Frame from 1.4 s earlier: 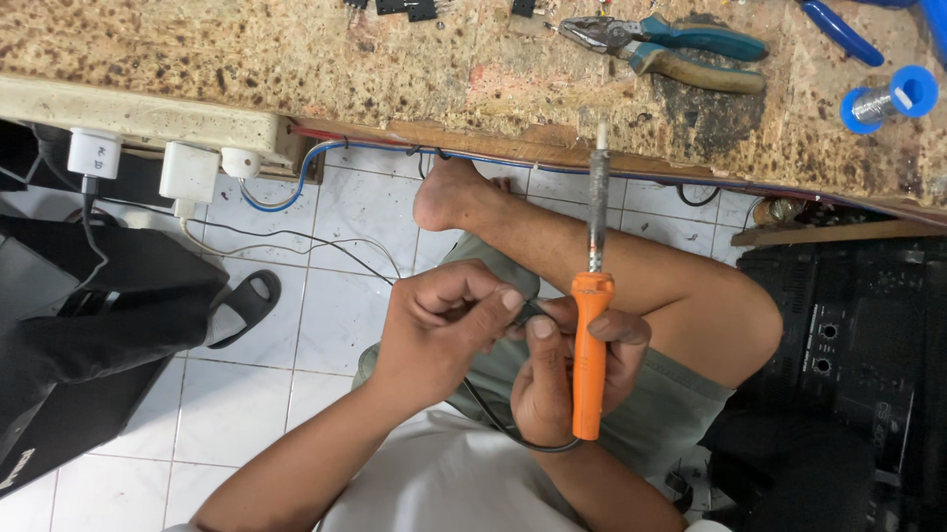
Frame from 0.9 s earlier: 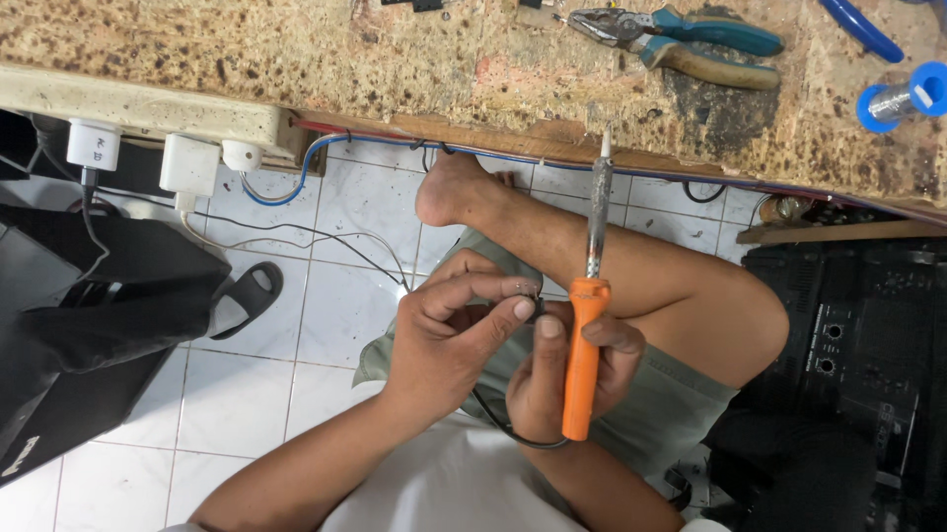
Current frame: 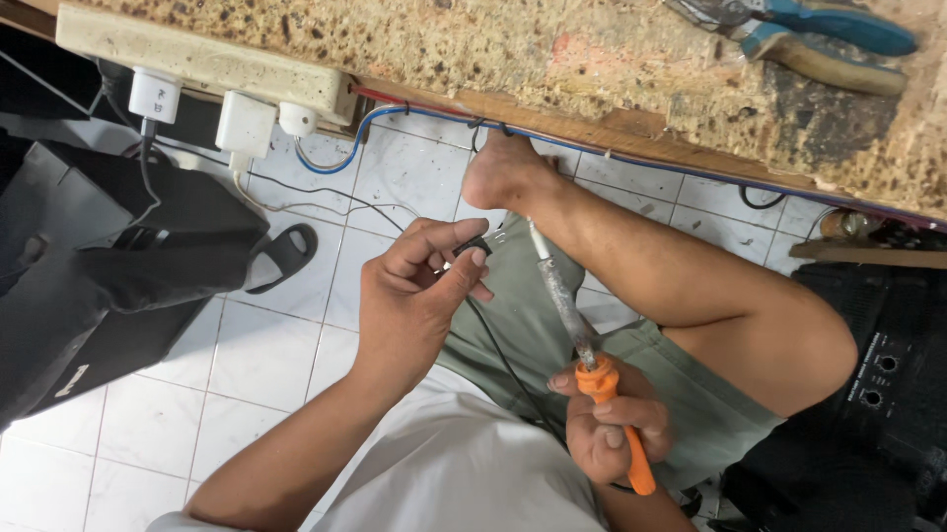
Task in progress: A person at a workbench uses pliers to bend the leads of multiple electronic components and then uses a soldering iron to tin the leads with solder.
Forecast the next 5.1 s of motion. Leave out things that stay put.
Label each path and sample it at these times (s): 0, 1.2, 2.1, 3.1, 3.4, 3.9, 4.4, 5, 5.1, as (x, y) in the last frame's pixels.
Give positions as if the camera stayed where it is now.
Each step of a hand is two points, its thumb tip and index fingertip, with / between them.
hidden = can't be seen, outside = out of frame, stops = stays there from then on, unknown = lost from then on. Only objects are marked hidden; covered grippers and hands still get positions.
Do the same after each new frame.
orange-handled soldering iron: (590, 365) (518, 351) (471, 336) (475, 329) (469, 335) stops
black three-legged transistor: (473, 248) (413, 246) (361, 255) (368, 257) (372, 257) stops
left hand: (481, 255)/(484, 226) (419, 250)/(425, 228) (367, 259)/(363, 236) (371, 262)/(371, 239) (375, 261)/(375, 239) stops
right hand: (618, 429)/(604, 408) (550, 395)/(532, 387) (488, 365)/(477, 365) (493, 357)/(476, 359) (486, 365)/(466, 369) (490, 360)/(472, 364) stops

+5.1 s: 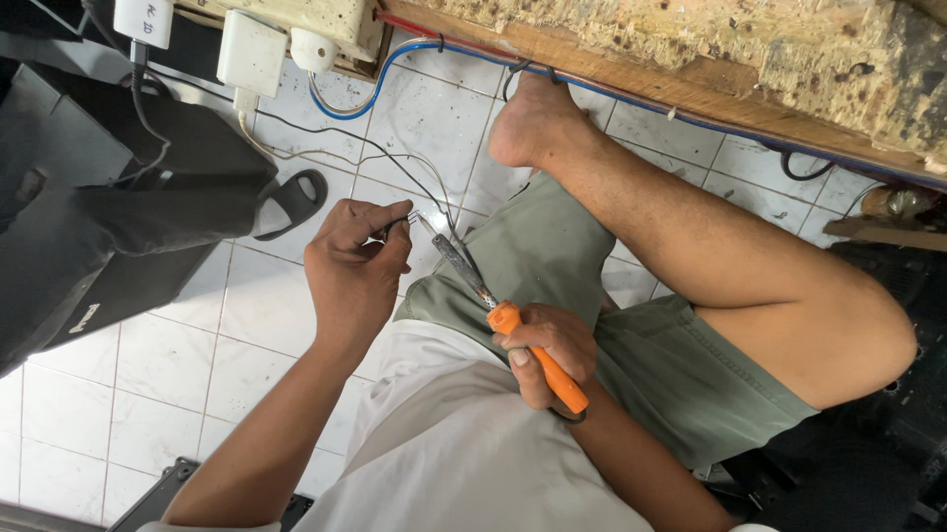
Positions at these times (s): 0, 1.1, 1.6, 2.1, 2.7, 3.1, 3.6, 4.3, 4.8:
right hand: (520, 343)/(503, 343) (525, 343)/(508, 344) (523, 343)/(509, 343) (537, 341)/(521, 336) (530, 343)/(511, 340) stops

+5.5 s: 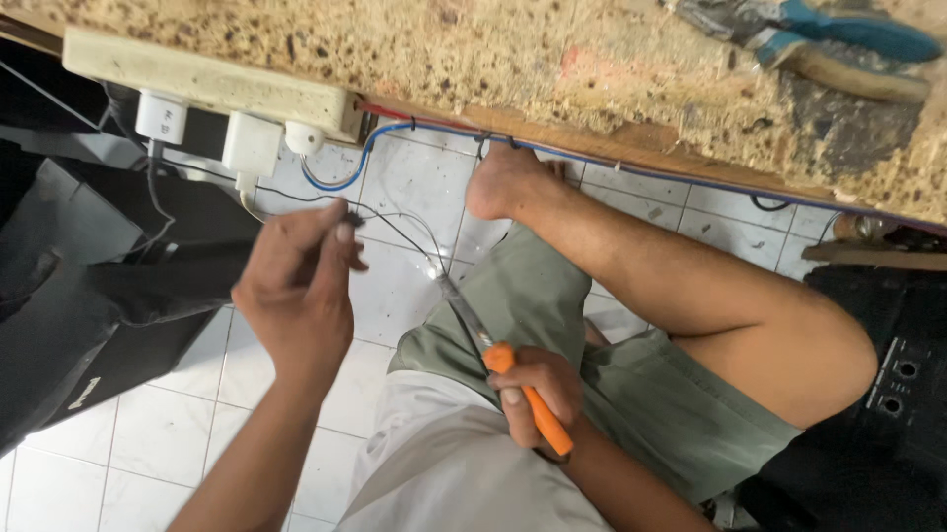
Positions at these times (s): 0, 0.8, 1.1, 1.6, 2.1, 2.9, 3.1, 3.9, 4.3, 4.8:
orange-handled soldering iron: (496, 355) (644, 360) (690, 374) (774, 348) (692, 376) (676, 353) (686, 347) (671, 356) (662, 357) (647, 355)
black three-legged transistor: (352, 220) outside outside outside outside hidden hidden hidden hidden hidden
black three-legged transistor: hidden outside (721, 14) (717, 258) (623, 388) (601, 373) (611, 373) (603, 399) (597, 404) (586, 406)
left hand: (340, 222)/(347, 203) outside outside (712, 258)/(706, 235) (612, 398)/(618, 369) (593, 351)/(583, 382) (589, 358)/(617, 325) (575, 372)/(608, 368) (578, 379)/(608, 380) (575, 379)/(600, 387)
right hand: (510, 388)/(500, 382) (637, 420)/(632, 400) (679, 438)/(674, 420) (676, 397)/(725, 391) (620, 410)/(654, 434) (622, 395)/(664, 413) (635, 393)/(679, 408) (631, 408)/(672, 421) (622, 412)/(668, 427) (613, 417)/(659, 426)

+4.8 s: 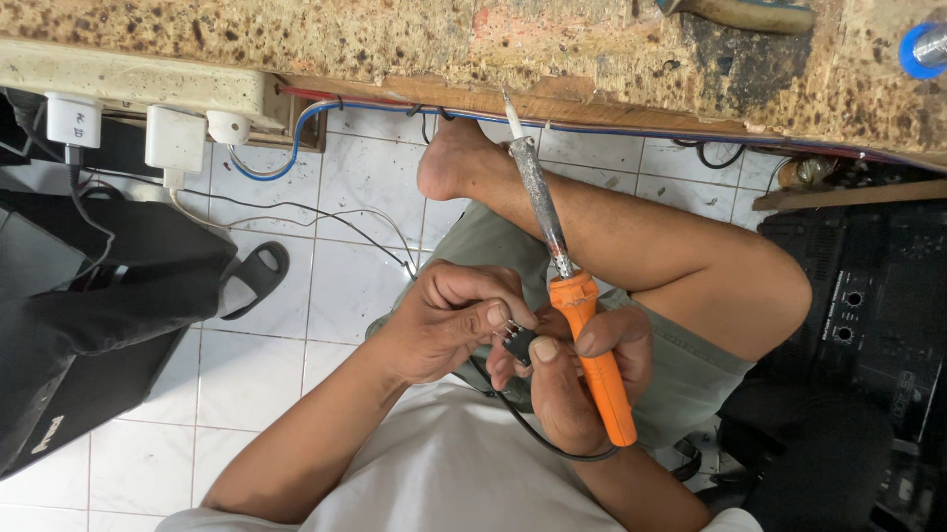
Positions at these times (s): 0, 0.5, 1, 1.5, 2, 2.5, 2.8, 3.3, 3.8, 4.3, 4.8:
orange-handled soldering iron: (568, 284) (582, 279) (576, 277) (570, 287) (481, 325) (479, 317) (475, 316) (456, 314) (418, 298) (420, 306) (423, 310)
black three-legged transistor: (519, 341) (531, 334) (526, 331) (439, 266) (368, 239) (366, 230) (362, 231) (351, 236) (319, 258) (326, 258) (331, 260)
left hand: (502, 315)/(531, 322) (496, 319)/(542, 309) (498, 310)/(535, 306) (435, 262)/(454, 245) (369, 241)/(369, 219) (372, 235)/(368, 212) (367, 235)/(368, 214) (352, 240)/(348, 217) (321, 261)/(323, 250) (326, 262)/(328, 246) (332, 264)/(333, 248)
right hand: (545, 347)/(586, 347) (553, 337)/(593, 337) (550, 335)/(586, 336) (572, 364)/(566, 328) (506, 365)/(488, 358) (504, 355)/(487, 348) (497, 352)/(478, 347) (472, 345)/(448, 343) (434, 317)/(418, 323) (439, 330)/(425, 335) (446, 334)/(428, 338)

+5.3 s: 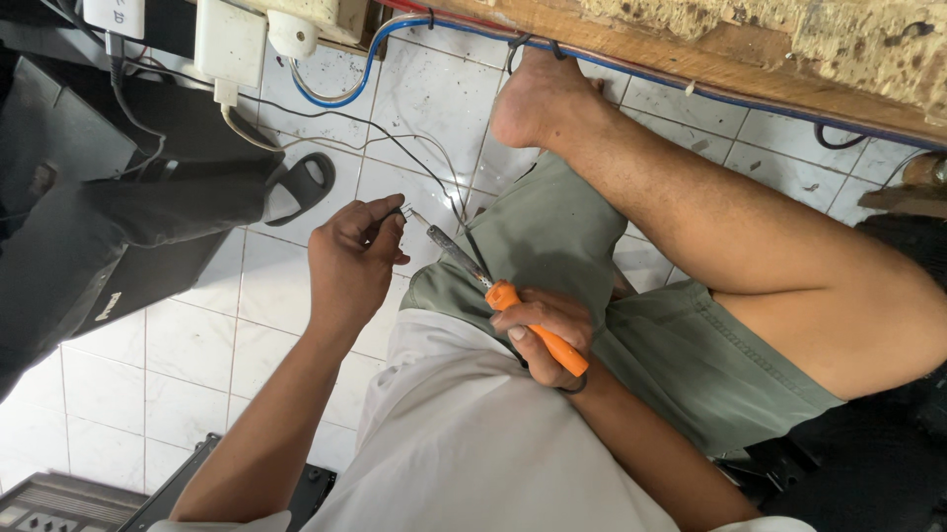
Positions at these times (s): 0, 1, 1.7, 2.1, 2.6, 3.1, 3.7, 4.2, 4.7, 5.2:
orange-handled soldering iron: (496, 291) (495, 284) (495, 290) (500, 294) (499, 293) (512, 279) (503, 291) (500, 285) (537, 311) (563, 316)
black three-legged transistor: (395, 214) (394, 218) (398, 218) (398, 216) (404, 218) (405, 220) (404, 219) (402, 221) (359, 213) outside
left hand: (396, 221)/(399, 201) (395, 222)/(398, 205) (399, 222)/(401, 204) (399, 224)/(402, 204) (404, 227)/(407, 206) (401, 225)/(407, 207) (403, 225)/(410, 209) (400, 224)/(409, 209) (350, 214)/(355, 191) outside
right hand: (516, 325)/(495, 326) (511, 315)/(493, 315) (515, 322)/(494, 325) (522, 324)/(502, 326) (518, 321)/(499, 324) (530, 312)/(513, 312) (524, 321)/(507, 324) (519, 310)/(500, 316) (547, 382)/(522, 350) (577, 384)/(558, 358)

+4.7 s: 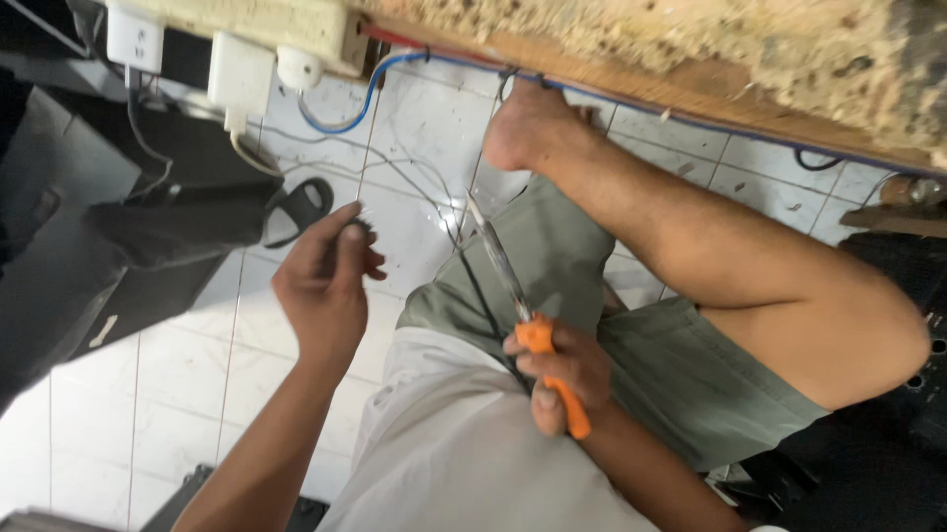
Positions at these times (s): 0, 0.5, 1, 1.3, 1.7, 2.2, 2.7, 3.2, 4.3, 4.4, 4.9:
orange-handled soldering iron: (528, 322) (553, 325) (631, 334) (651, 338) (633, 357) (560, 357) (544, 357) (538, 353) (520, 326) stops
black three-legged transistor: (360, 231) (399, 36) outside outside outside hidden hidden hidden hidden hidden hidden
black three-legged transistor: hidden outside outside outside (607, 46) (469, 218) (452, 227) (441, 228) (424, 218) stops
left hand: (351, 231)/(356, 210) (383, 27)/(386, 17) outside outside (603, 67)/(585, 87) (475, 226)/(470, 227) (460, 232)/(453, 242) (450, 231)/(444, 241) (429, 225)/(426, 228) stops
right hand: (539, 390)/(515, 360) (567, 390)/(548, 366) (632, 416)/(612, 375) (647, 413)/(633, 385) (633, 440)/(621, 402) (579, 426)/(561, 401) (566, 426)/(544, 402) (559, 414)/(539, 395) (540, 376)/(518, 370) stops

